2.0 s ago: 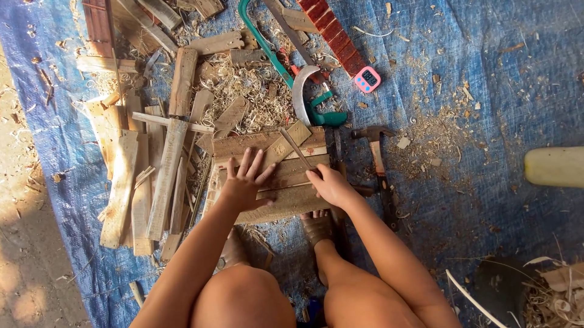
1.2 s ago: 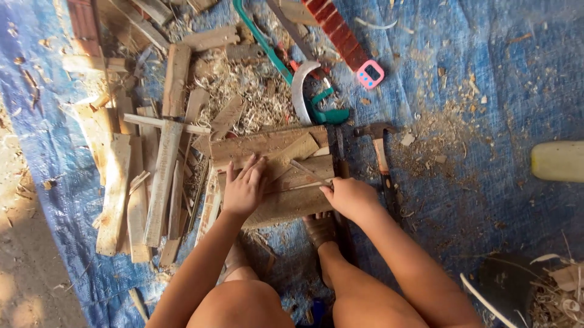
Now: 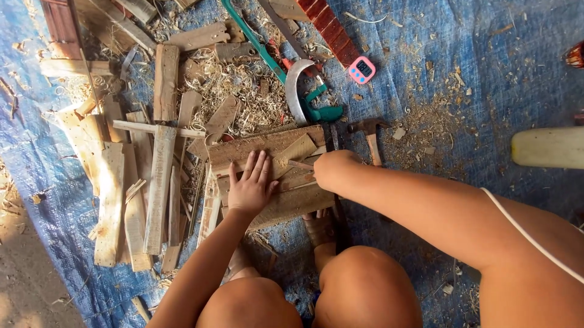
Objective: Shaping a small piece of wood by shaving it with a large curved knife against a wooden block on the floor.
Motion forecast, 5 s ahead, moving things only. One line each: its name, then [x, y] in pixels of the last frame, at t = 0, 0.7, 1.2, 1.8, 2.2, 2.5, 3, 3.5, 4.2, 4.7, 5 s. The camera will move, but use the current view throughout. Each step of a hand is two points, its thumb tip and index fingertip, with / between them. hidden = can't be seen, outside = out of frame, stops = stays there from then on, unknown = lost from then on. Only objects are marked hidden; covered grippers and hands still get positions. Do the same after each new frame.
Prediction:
large knife with wooden handle: [327, 172] [329, 176] [320, 184] [317, 190] [322, 179] [319, 190] [320, 184] [327, 177] [323, 176] [320, 181] [322, 174]
right hand: [319, 175]/[337, 172] [334, 175]/[337, 172] [315, 187]/[316, 188] [304, 185]/[320, 198] [313, 200]/[325, 195] [304, 177]/[323, 201] [313, 184]/[328, 195] [323, 179]/[339, 181] [317, 177]/[326, 177] [308, 180]/[327, 196] [326, 174]/[333, 170]

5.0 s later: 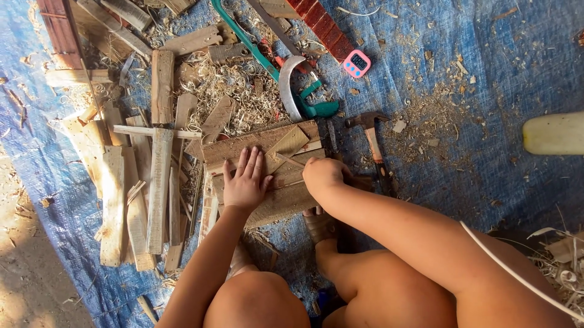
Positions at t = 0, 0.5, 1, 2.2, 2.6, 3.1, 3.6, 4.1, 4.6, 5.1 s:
large knife with wooden handle: [317, 171] [316, 172] [308, 179] [307, 180] [307, 177] [319, 174] [321, 160] [322, 155] [322, 162] [322, 165]
right hand: [320, 172]/[328, 167] [319, 174]/[326, 172] [304, 180]/[314, 187] [292, 172]/[311, 189] [293, 175]/[310, 192] [314, 177]/[329, 181] [322, 155]/[327, 164] [320, 151]/[321, 149] [324, 159]/[330, 162] [326, 164]/[330, 163]

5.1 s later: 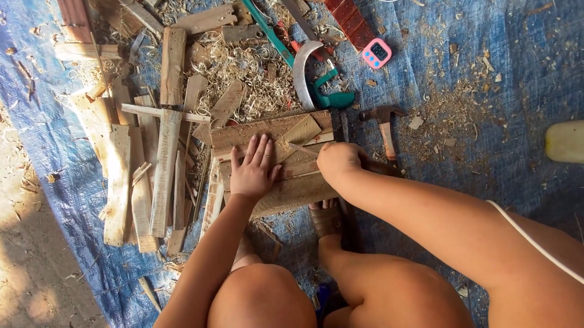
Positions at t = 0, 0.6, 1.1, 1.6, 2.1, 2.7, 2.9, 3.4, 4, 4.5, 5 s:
large knife with wooden handle: [333, 159] [325, 161] [319, 157] [319, 164] [318, 159] [318, 157] [317, 164] [320, 161] [326, 153] [316, 164] [313, 165]
right hand: [337, 157]/[341, 156] [334, 161]/[338, 157] [318, 158]/[325, 171] [301, 157]/[311, 159] [310, 156]/[325, 167] [332, 157]/[327, 155] [301, 154]/[322, 171] [325, 163]/[329, 168] [326, 147]/[335, 147] [307, 162]/[321, 170] [306, 164]/[320, 173]

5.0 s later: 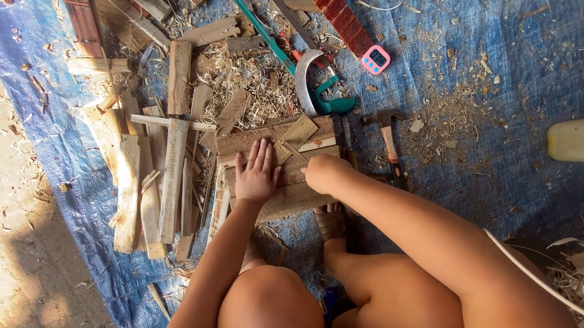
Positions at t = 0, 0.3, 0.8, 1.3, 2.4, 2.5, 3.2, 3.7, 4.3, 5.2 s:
large knife with wooden handle: [316, 169] [322, 169] [325, 160] [332, 157] [324, 176] [322, 178] [319, 182] [312, 182] [316, 184] [310, 179]
left hand: [280, 168]/[270, 145] [279, 168]/[269, 143] [284, 171]/[270, 143] [276, 160]/[270, 152] [275, 171]/[266, 148] [276, 172]/[266, 149] [290, 179]/[271, 153] stops
right hand: [309, 168]/[323, 177] [312, 158]/[326, 180] [319, 154]/[320, 174] [327, 153]/[324, 170] [322, 187]/[323, 165] [323, 189]/[320, 167] [320, 192]/[308, 170] [319, 192]/[304, 170] [312, 186]/[302, 166] [318, 188]/[302, 163]

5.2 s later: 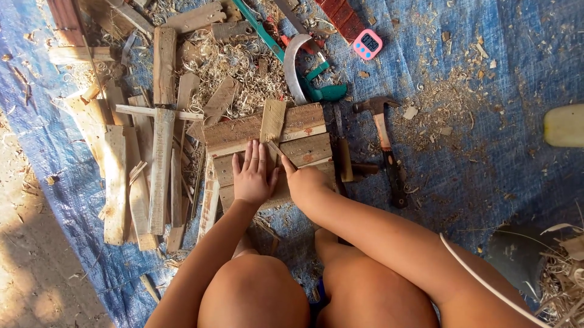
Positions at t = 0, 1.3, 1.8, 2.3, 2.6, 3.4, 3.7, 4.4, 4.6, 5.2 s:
large knife with wooden handle: [297, 171] [292, 173] [297, 169] [287, 169] [296, 154] [303, 164] [305, 163] [308, 132] [304, 139] [304, 146]
left hand: [278, 170]/[262, 144] [274, 170]/[260, 143] [267, 166]/[258, 142] stops
right hand: [305, 181]/[289, 155] [295, 185]/[286, 159] [308, 176]/[284, 152] [284, 180]/[277, 153] [297, 165]/[287, 137] [305, 175]/[293, 152] [310, 171]/[293, 151] [282, 132]/[312, 133] [293, 139]/[292, 132] [308, 144]/[287, 135]

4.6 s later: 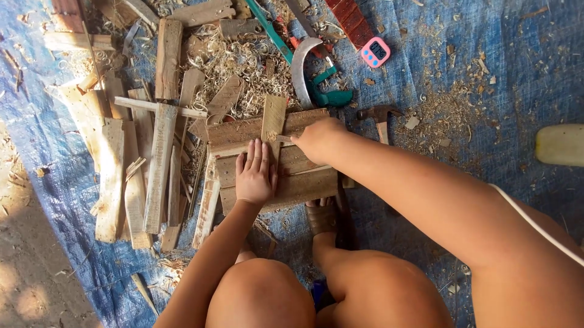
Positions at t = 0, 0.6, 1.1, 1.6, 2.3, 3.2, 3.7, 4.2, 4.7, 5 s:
large knife with wooden handle: [313, 142] [314, 150] [306, 159] [302, 164] [308, 153] [307, 159] [307, 155] [307, 152] [302, 162] [304, 154]
right hand: [303, 142]/[300, 135] [319, 148]/[297, 138] [313, 168]/[296, 147] [295, 164]/[293, 147] [311, 150]/[293, 140] [303, 164]/[292, 144] [308, 158]/[293, 141] [314, 154]/[292, 139] [291, 159]/[289, 151] [309, 157]/[290, 140]

